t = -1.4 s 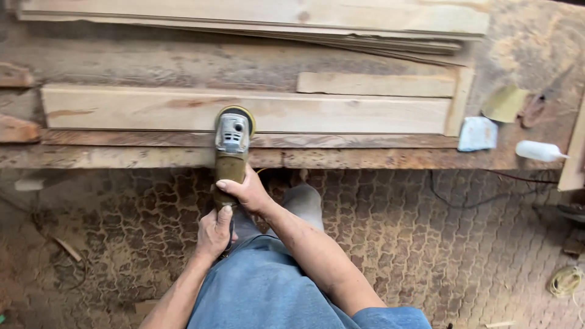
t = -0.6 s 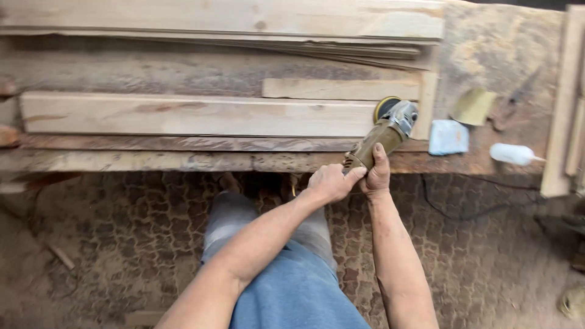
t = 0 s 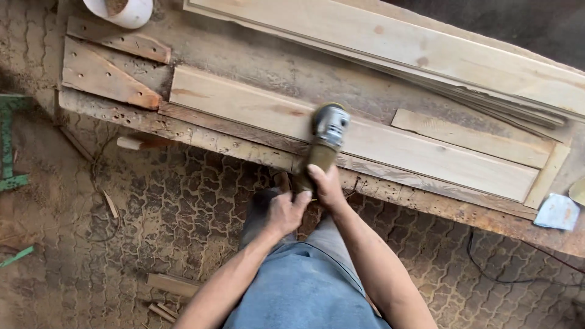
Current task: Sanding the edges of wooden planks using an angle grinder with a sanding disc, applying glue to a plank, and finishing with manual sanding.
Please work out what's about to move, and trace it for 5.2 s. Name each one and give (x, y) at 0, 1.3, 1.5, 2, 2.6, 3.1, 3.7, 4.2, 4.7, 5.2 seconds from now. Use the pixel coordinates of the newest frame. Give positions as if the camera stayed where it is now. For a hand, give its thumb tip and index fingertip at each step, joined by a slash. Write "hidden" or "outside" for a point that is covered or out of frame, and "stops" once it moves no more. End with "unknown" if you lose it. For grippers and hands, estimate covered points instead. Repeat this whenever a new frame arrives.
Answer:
angle grinder with sanding disc: (323, 151) (490, 196) (446, 178) (463, 190) (463, 180) (460, 169) (226, 127) (191, 123) (191, 128) (327, 151)
left hand: (314, 194)/(301, 210) (475, 228)/(434, 230) (432, 217)/(407, 227) (438, 226)/(411, 237) (445, 219)/(421, 227) (446, 204)/(407, 208) (216, 168)/(223, 185) (183, 162)/(190, 187) (187, 167)/(196, 194) (312, 193)/(296, 208)
right hand: (301, 166)/(305, 156) (470, 197)/(463, 186) (428, 188)/(426, 176) (448, 200)/(445, 189) (444, 189)/(437, 184) (443, 178)/(437, 169) (202, 143)/(212, 136) (170, 137)/(188, 132) (173, 143)/(186, 133) (305, 161)/(312, 153)

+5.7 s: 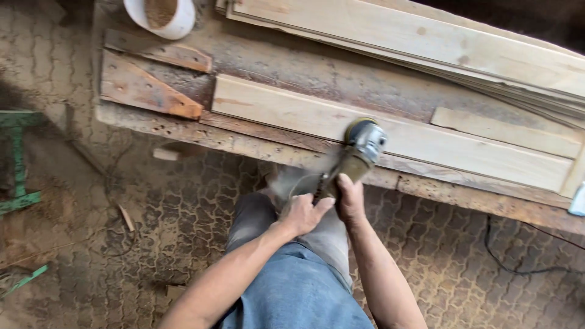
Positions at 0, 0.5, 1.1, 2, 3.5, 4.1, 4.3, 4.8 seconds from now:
angle grinder with sanding disc: (356, 160) (230, 147) (338, 163) (207, 159) (466, 179) (240, 146) (224, 130) (221, 145)
left hand: (338, 200)/(319, 209) (229, 186)/(236, 210) (330, 207)/(321, 227) (212, 202)/(229, 221) (458, 217)/(418, 224) (242, 188)/(250, 216) (225, 176)/(237, 201) (226, 189)/(240, 215)
right hand: (341, 177)/(341, 173) (216, 165)/(224, 153) (315, 181)/(320, 172) (192, 182)/(204, 168) (451, 193)/(438, 188) (230, 169)/(236, 160) (209, 155)/(222, 145) (206, 165)/(217, 157)

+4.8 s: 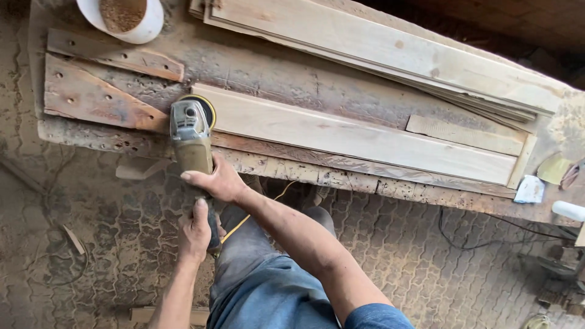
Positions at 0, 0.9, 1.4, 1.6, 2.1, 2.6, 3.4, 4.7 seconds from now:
angle grinder with sanding disc: (194, 154) (520, 188) (405, 161) (296, 156) (212, 172) (455, 185) (310, 159) (463, 303)
left hand: (203, 199)/(220, 223) (513, 218)/(473, 222) (397, 205)/(368, 213) (298, 206)/(288, 219) (226, 212)/(242, 232) (445, 223)/(421, 232) (303, 210)/(294, 223) (411, 165)/(401, 158)
right hand: (180, 178)/(190, 166) (493, 194)/(486, 183) (388, 180)/(383, 169) (284, 180)/(286, 163) (202, 198)/(212, 180) (429, 199)/(422, 198) (291, 184)/(291, 171) (448, 308)/(451, 292)

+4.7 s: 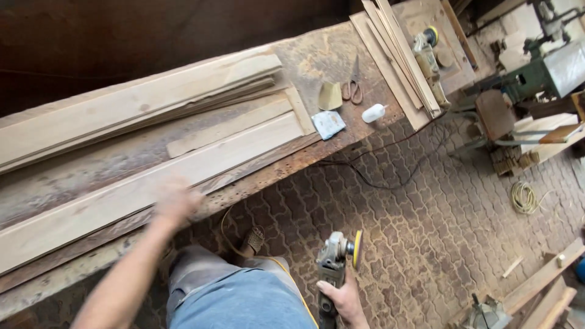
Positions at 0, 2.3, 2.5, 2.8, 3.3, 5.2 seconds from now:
pale wooden plank: (146, 187) outside outside outside outside outside
left hand: (196, 195)/(183, 195) outside outside outside outside outside
right hand: (317, 286)/(322, 267) (315, 135)/(318, 148) (256, 239)/(264, 244) (226, 304)/(233, 305) (220, 323)/(227, 322) (375, 174)/(369, 179)

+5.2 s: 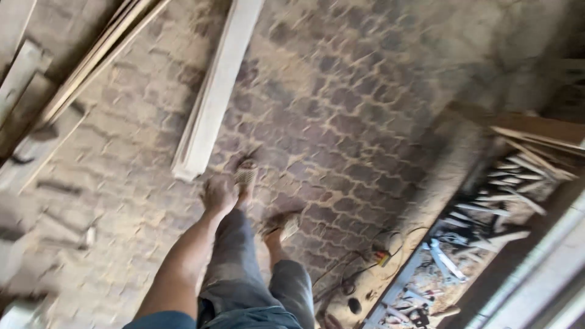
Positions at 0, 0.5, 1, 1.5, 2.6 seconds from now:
left hand: (232, 185)/(233, 183) (378, 150)/(368, 145) outside outside outside
right hand: (315, 328)/(316, 318) (414, 320)/(412, 311) (374, 306)/(345, 297) (401, 270)/(380, 260) (402, 323)/(376, 307)

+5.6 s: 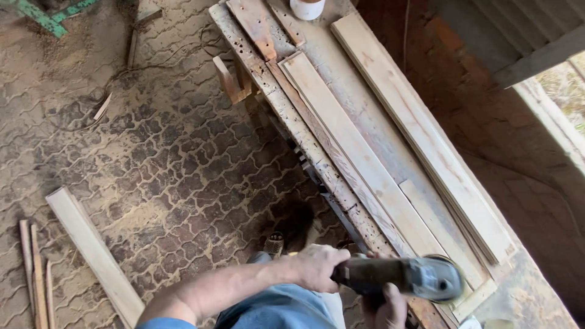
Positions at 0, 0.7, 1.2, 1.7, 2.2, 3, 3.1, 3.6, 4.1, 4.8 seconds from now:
angle grinder with sanding disc: (398, 276) (234, 100) (205, 69) (220, 75) (211, 54) (215, 27) (218, 31) (216, 40) (239, 43) (256, 51)
pale wooden plank with knots: (366, 169) (355, 121) (349, 131) (338, 107) (329, 61) stops
left hand: (338, 289)/(342, 269) (221, 112)/(231, 108) (216, 80)/(211, 76) (230, 89)/(222, 84) (222, 55)/(216, 48) (214, 59)/(205, 47) (214, 61)/(207, 47) (235, 55)/(212, 41) (235, 76)/(225, 61) (247, 81)/(241, 67)
right hand: (379, 279)/(371, 250) (312, 130)/(326, 112) (340, 139)/(353, 140) (328, 125)/(339, 123) (230, 113)/(238, 99) (257, 109)/(270, 89) (287, 102)/(306, 83) (199, 114)/(215, 110) (283, 121)/(297, 101) (300, 120)/(322, 99)

